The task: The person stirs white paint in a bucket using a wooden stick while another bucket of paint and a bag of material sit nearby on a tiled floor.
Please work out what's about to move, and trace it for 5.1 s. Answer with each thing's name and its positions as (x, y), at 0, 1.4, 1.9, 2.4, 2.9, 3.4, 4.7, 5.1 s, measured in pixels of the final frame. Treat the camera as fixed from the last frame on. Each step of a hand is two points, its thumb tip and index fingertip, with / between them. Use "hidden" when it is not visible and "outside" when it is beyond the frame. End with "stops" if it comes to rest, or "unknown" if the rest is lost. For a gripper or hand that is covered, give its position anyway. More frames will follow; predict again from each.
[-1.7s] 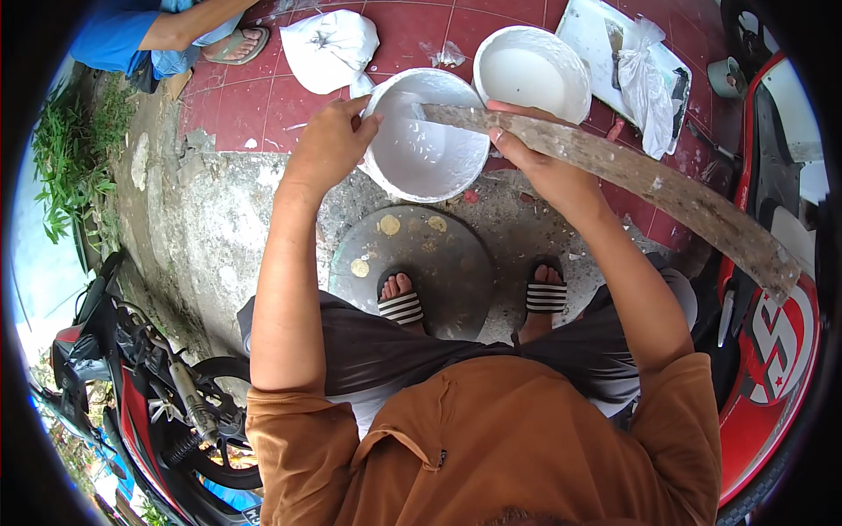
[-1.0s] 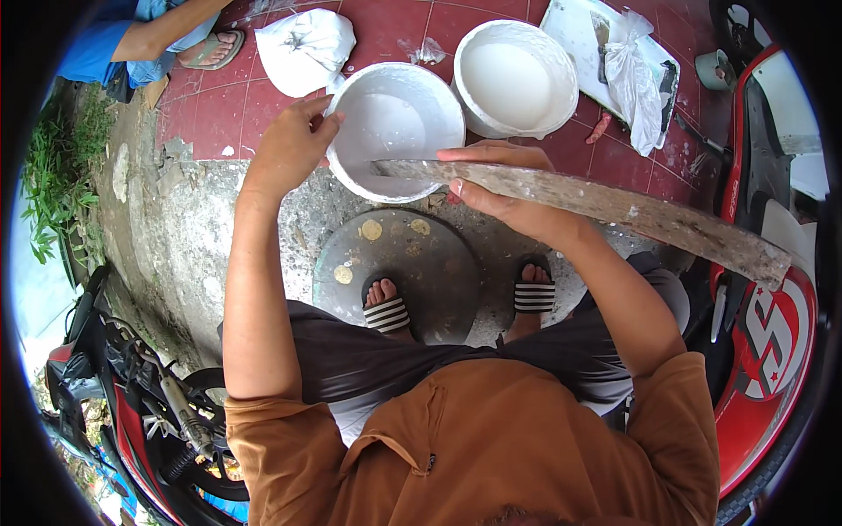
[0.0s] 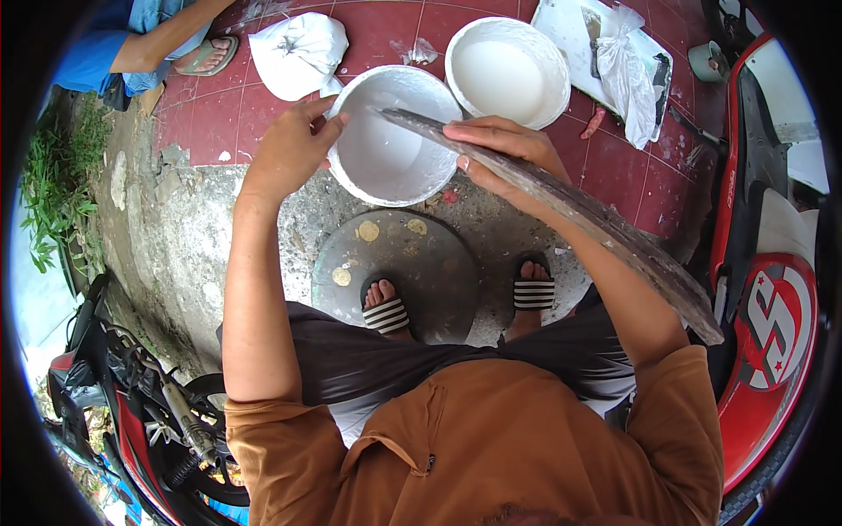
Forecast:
long wooden stick: (568, 201) (568, 206) (563, 213) (583, 209) (578, 203) (575, 204) (578, 178) (612, 187)
right hand: (466, 169)/(447, 137) (467, 170)/(452, 136) (461, 178)/(444, 143) (475, 167)/(461, 130) (462, 156)/(450, 121) (464, 157)/(450, 122) (454, 181)/(443, 151) (469, 167)/(457, 141)

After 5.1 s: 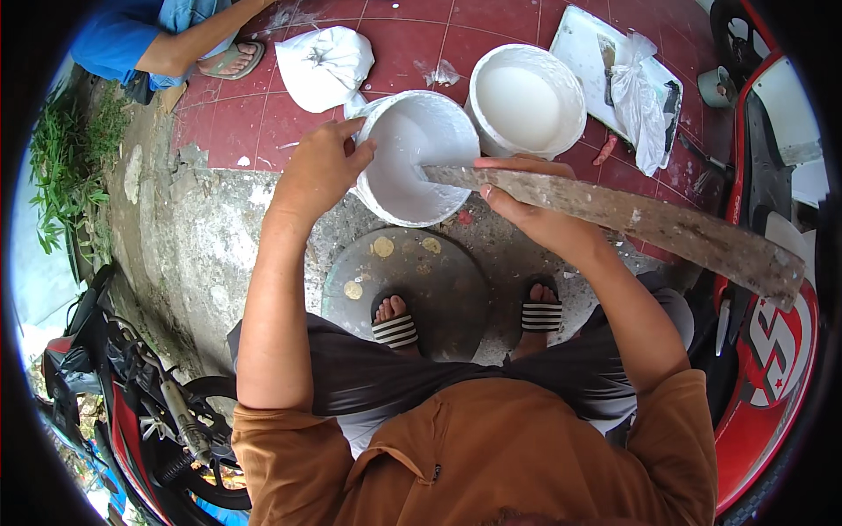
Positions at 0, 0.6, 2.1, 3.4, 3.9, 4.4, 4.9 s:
long wooden stick: (621, 210) (604, 204) (618, 197) (614, 211) (613, 200) (596, 190) (611, 200)
right hand: (488, 189)/(477, 163) (478, 191)/(469, 169) (489, 180)/(480, 154) (492, 178)/(480, 150) (487, 176)/(476, 149) (474, 197)/(462, 174) (492, 162)/(483, 134)

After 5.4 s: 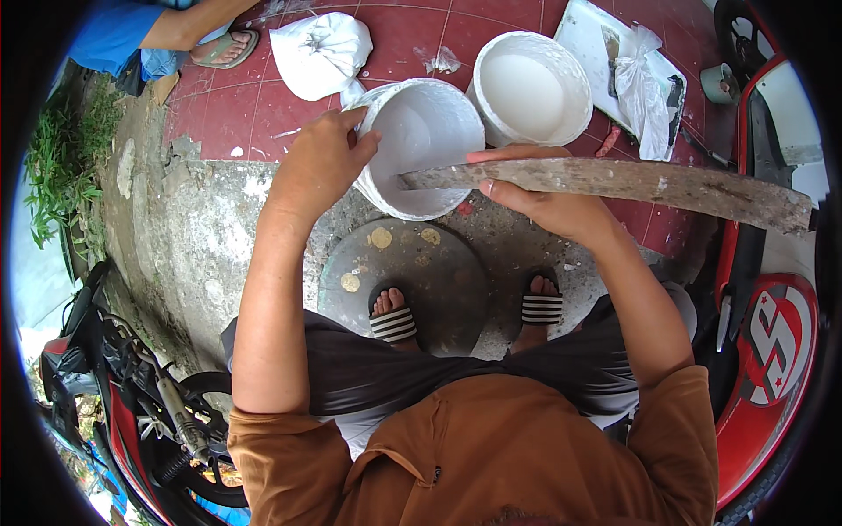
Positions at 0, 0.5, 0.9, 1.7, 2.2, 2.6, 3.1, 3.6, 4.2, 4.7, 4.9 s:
long wooden stick: (612, 179) (632, 189) (616, 178) (626, 182) (612, 166) (616, 153) (631, 199) (635, 180) (622, 193) (594, 169) (604, 158)
left hand: (377, 135)/(364, 111) (377, 134)/(363, 112) (374, 134)/(361, 110) (377, 133)/(362, 113) (372, 131)/(360, 113) (373, 132)/(362, 114) (373, 132)/(362, 112) (375, 135)/(362, 114) (374, 133)/(361, 111) (389, 131)/(375, 127) (397, 130)/(382, 126)
right hand: (487, 184)/(472, 161) (500, 167)/(488, 143) (486, 173)/(473, 148) (495, 153)/(486, 130) (480, 177)/(472, 155) (490, 163)/(485, 146) (493, 162)/(487, 134) (503, 143)/(498, 118) (495, 150)/(488, 122) (497, 155)/(489, 128) (512, 150)/(506, 125)

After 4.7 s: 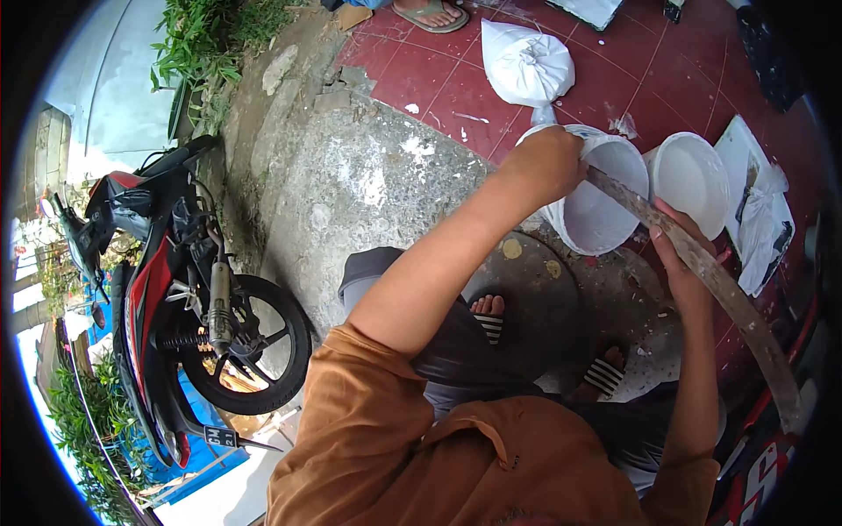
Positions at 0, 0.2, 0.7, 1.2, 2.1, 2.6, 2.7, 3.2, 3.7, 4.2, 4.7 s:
long wooden stick: (713, 274) (721, 269) (710, 259) (706, 287) (723, 307) (717, 288) (719, 284) (718, 301) (724, 282) (725, 301) (716, 295)
left hand: (581, 167)/(568, 157) (584, 169)/(571, 159) (587, 170)/(575, 160) (578, 165)/(567, 149) (572, 165)/(564, 139) stops
right hand: (654, 230)/(655, 206) (663, 231)/(665, 209) (657, 228)/(660, 205) (634, 250)/(633, 224) (652, 232)/(654, 206) (634, 250)/(633, 226) (638, 249)/(637, 226) (658, 229)/(660, 201) (643, 248)/(642, 226) (655, 236)/(658, 208) (641, 238)/(642, 213)

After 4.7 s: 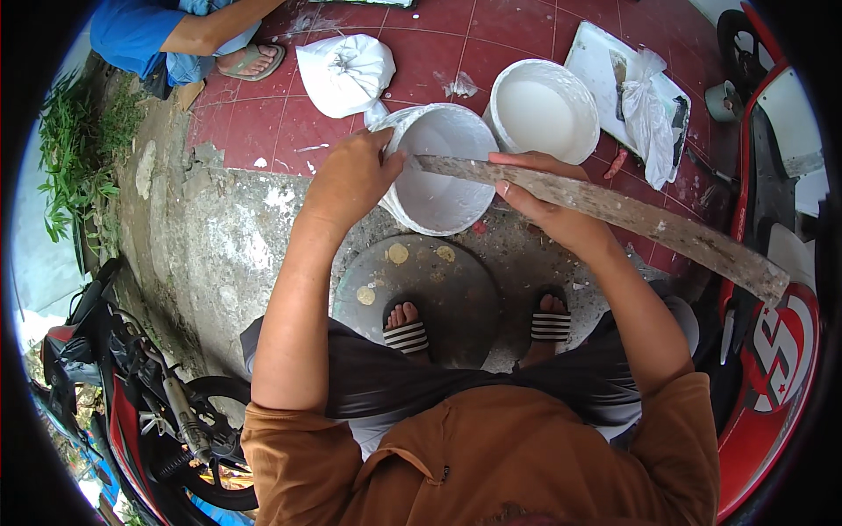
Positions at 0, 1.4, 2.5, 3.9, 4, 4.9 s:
long wooden stick: (613, 208) (635, 201) (630, 210) (634, 192) (632, 196) (610, 219)
right hand: (499, 192)/(491, 165) (512, 173)/(504, 150) (510, 177)/(502, 154) (522, 163)/(519, 139) (515, 171)/(512, 148) (499, 171)/(493, 141)

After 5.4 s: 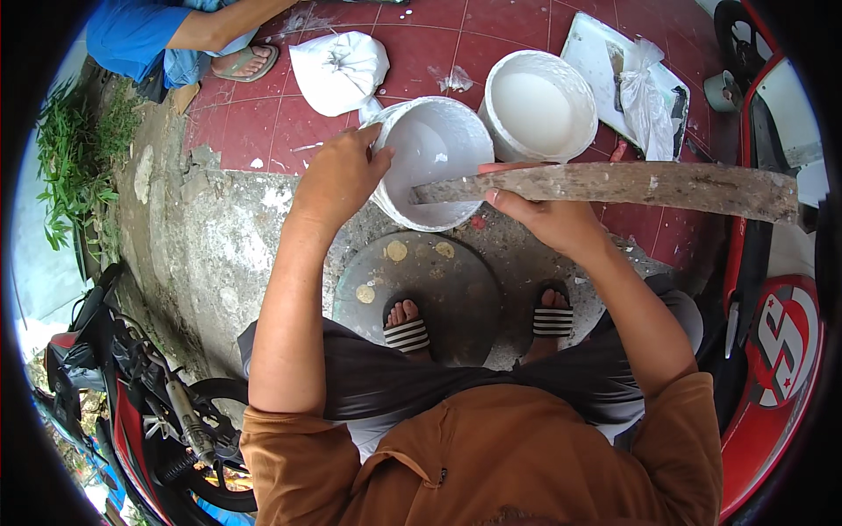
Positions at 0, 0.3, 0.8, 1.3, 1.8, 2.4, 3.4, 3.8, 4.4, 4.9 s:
long wooden stick: (613, 183) (613, 217) (615, 187) (632, 197) (640, 192) (632, 187) (606, 187) (627, 163) (641, 181) (636, 177)
right hand: (492, 194)/(484, 174) (501, 174)/(493, 146) (493, 190)/(486, 168) (502, 189)/(494, 167) (509, 171)/(505, 146) (511, 173)/(505, 149) (489, 198)/(482, 179) (524, 155)/(519, 132) (526, 160)/(523, 133) (528, 166)/(520, 136)

